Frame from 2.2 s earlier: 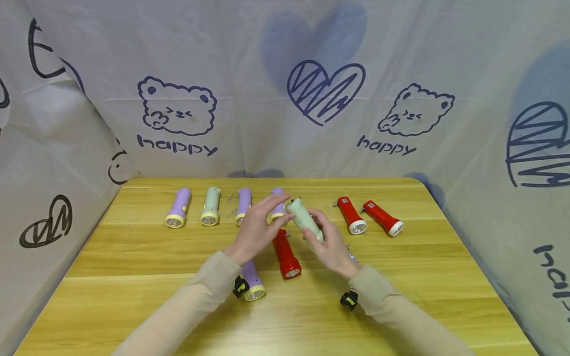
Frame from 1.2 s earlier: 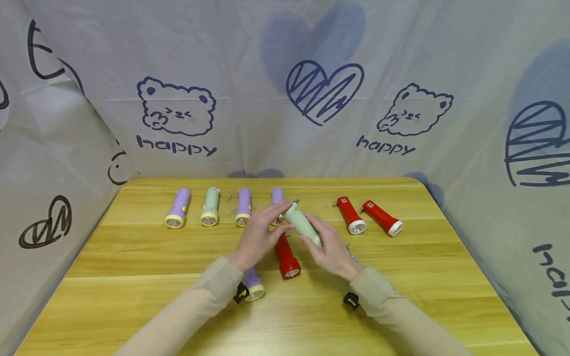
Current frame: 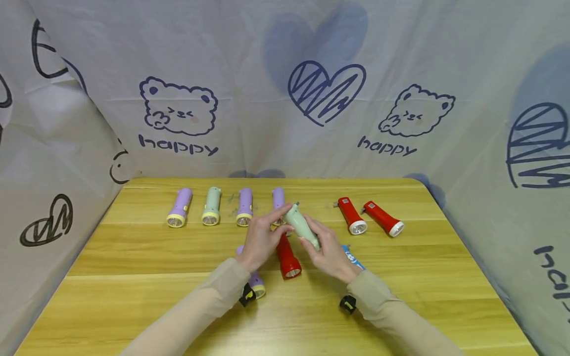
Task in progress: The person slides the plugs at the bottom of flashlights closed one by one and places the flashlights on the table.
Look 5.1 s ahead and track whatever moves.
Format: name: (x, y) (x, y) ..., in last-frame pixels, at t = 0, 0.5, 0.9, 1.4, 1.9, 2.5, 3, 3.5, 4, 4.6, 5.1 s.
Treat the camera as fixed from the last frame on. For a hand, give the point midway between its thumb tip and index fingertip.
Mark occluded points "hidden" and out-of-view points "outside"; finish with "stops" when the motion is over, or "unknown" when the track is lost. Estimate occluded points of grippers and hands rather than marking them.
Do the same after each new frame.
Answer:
pale green flashlight: (303, 228) (304, 229) (304, 229) (305, 228) (305, 228) (302, 229) (301, 231) (303, 237) (302, 238) (303, 244) (307, 242)
right hand: (298, 223) (298, 223) (298, 223) (302, 222) (301, 222) (298, 224) (296, 226) (295, 235) (298, 238) (297, 244) (302, 241)

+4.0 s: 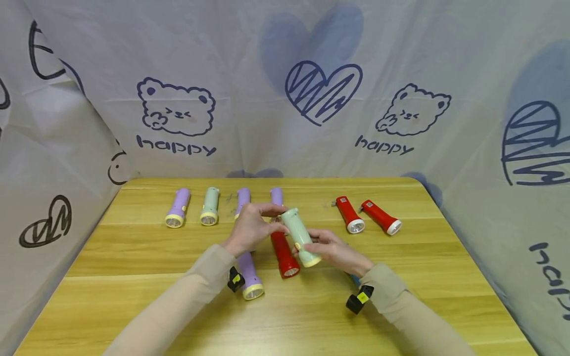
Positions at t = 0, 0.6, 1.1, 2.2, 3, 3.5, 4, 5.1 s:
pale green flashlight: (300, 237) (301, 243) (305, 241) (316, 209) (306, 203) (306, 206) stops
left hand: (287, 218) (287, 224) (288, 222) (291, 237) stops
right hand: (296, 237) (295, 243) (300, 240) (312, 207) (302, 203) (303, 206) (310, 203) (309, 203)

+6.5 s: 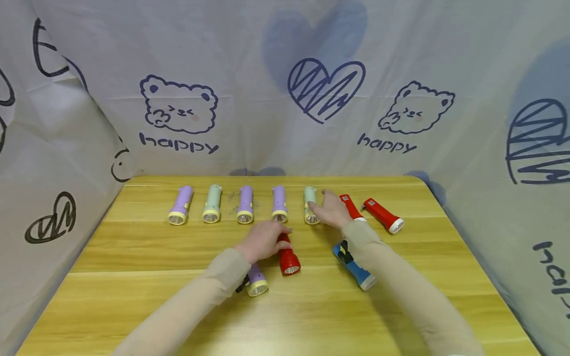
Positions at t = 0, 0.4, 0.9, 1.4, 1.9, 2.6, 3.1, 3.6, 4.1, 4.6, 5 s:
blue flashlight: (354, 266) (354, 266) (354, 266) (354, 266) (353, 265) (342, 260) (325, 248) (314, 237) (311, 232) stops
left hand: (290, 235) (284, 226) (282, 234) (295, 251) (305, 256) (302, 250) (296, 234) (289, 216) (288, 210) stops
right hand: (313, 195) (319, 197) (333, 218) (342, 244) (344, 262) (335, 258) (316, 244) (305, 233) (301, 227) (299, 225) (299, 224)

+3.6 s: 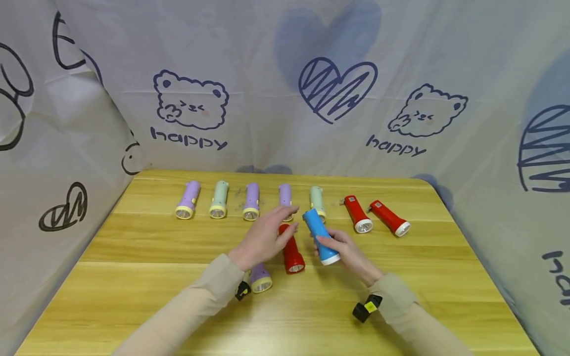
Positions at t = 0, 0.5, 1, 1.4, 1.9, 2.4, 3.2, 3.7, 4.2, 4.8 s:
blue flashlight: (321, 236) (318, 231) (317, 230) (314, 230) (312, 229) stops
right hand: (311, 232) (308, 227) (306, 224) stops

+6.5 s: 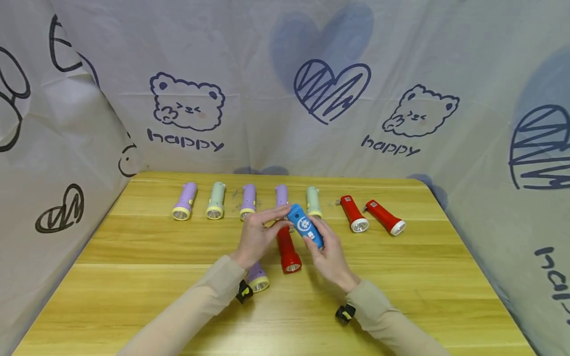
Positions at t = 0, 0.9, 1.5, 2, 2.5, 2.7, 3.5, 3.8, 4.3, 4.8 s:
blue flashlight: (305, 227) (318, 240) (318, 240) (323, 249) (324, 252) stops
left hand: (290, 214) (294, 222) (293, 215) (284, 222) (284, 232) (286, 234) (288, 236) (283, 235) (257, 235) (251, 253)
right hand: (301, 223) (302, 235) (306, 237) (311, 243) (314, 248) (314, 246) (316, 242) (319, 237) (302, 225) (283, 230)

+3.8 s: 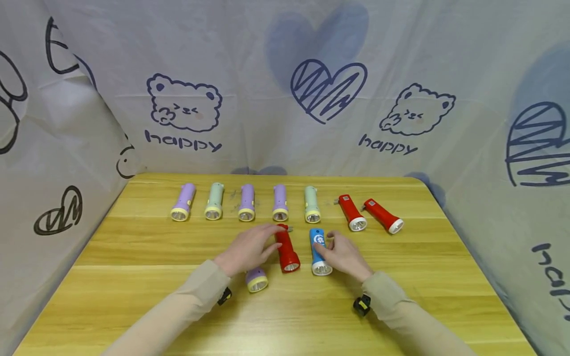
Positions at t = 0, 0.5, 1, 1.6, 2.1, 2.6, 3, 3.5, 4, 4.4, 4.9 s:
purple flashlight: (254, 271) (254, 271) (254, 271) (251, 265) (243, 257) (242, 253) (243, 237) (258, 219) (269, 228) stops
left hand: (281, 234) (255, 235) (250, 253) (257, 252) (246, 258) (244, 257) (245, 239) (262, 215) (274, 226) stops
right hand: (317, 236) (300, 224) (281, 229) (279, 233) (280, 232) (281, 230) (289, 222) (297, 202) (292, 199) (285, 208) (281, 210)

